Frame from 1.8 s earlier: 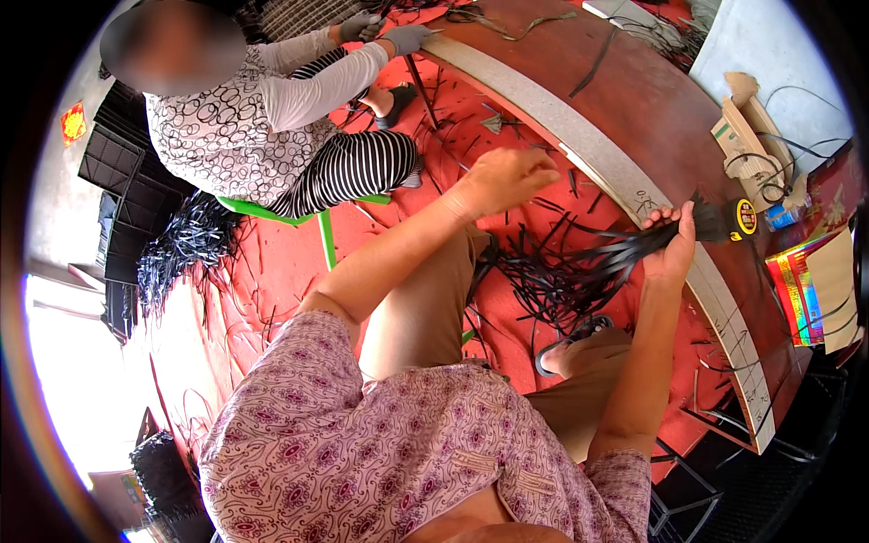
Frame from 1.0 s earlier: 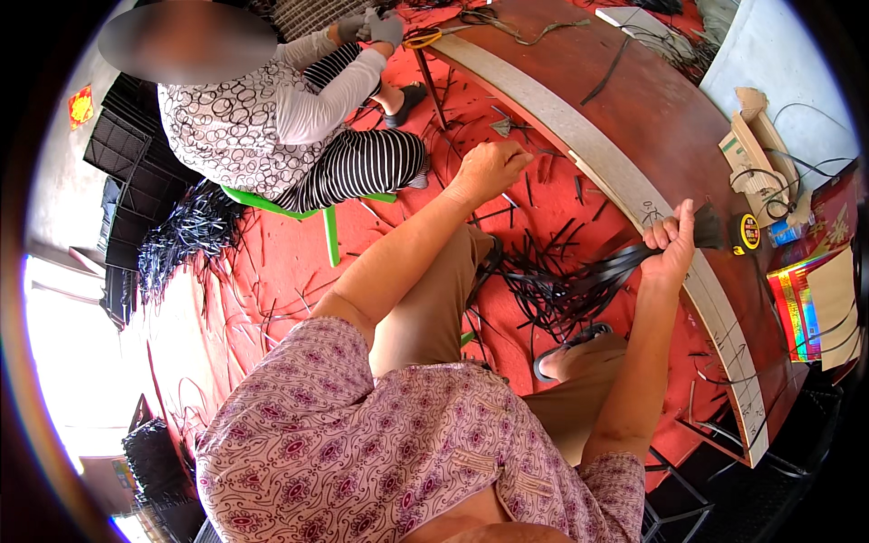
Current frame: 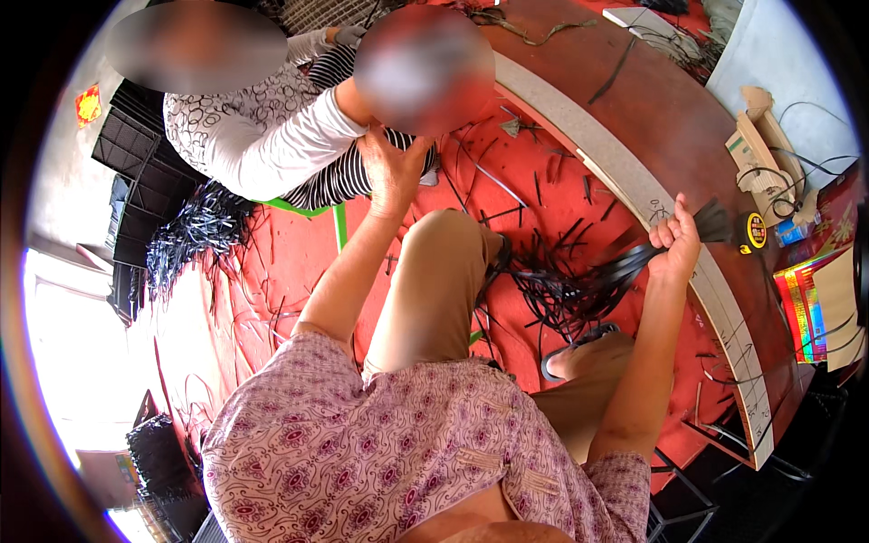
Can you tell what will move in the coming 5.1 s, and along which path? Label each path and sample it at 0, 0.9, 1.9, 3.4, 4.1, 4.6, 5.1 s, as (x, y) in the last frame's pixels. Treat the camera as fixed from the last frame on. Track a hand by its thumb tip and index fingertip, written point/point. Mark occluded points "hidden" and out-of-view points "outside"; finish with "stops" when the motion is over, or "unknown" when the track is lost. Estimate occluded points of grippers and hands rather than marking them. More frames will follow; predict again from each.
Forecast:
thick bundle of black plastic strips: (615, 273) (626, 271) (642, 279) (640, 275) (639, 281) stops
thin bunch of long black plastic strips: hidden (422, 75) (525, 129) (508, 125) (539, 158) (535, 151) (531, 150)
left hand: (443, 137)/(393, 115) (557, 189)/(545, 178) (630, 243)/(628, 231) (635, 243)/(634, 232) stops
right hand: (681, 203)/(679, 196) (693, 211)/(692, 205) (717, 225)/(716, 219) (709, 220)/(707, 214) (711, 223)/(708, 217) (708, 219)/(704, 215) (705, 217)/(700, 216)

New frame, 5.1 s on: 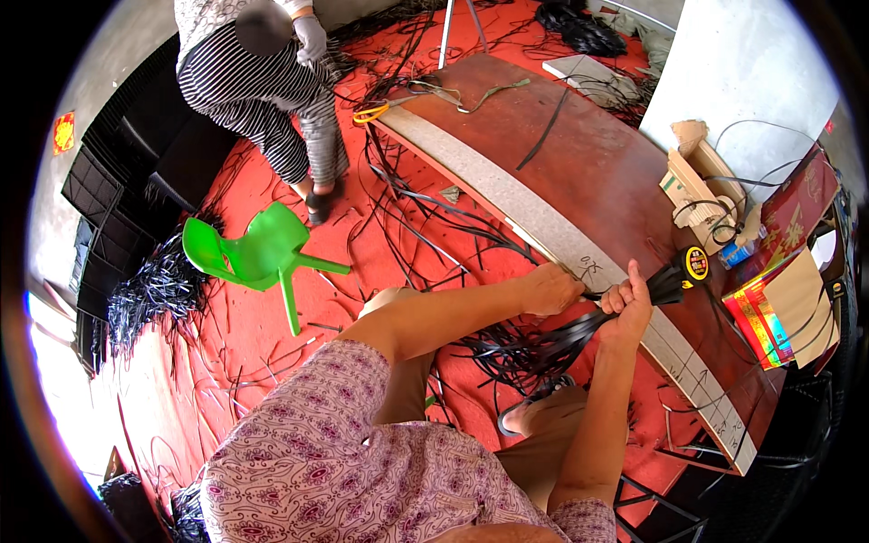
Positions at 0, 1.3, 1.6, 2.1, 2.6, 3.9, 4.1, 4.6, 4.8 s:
left hand: (574, 301)/(568, 294) (576, 304)/(567, 296) (565, 311)/(566, 294) (557, 312)/(565, 295) (561, 312)/(567, 293) (574, 305)/(568, 298) (576, 305)/(565, 298) (561, 308)/(569, 295) (571, 302)/(567, 298)

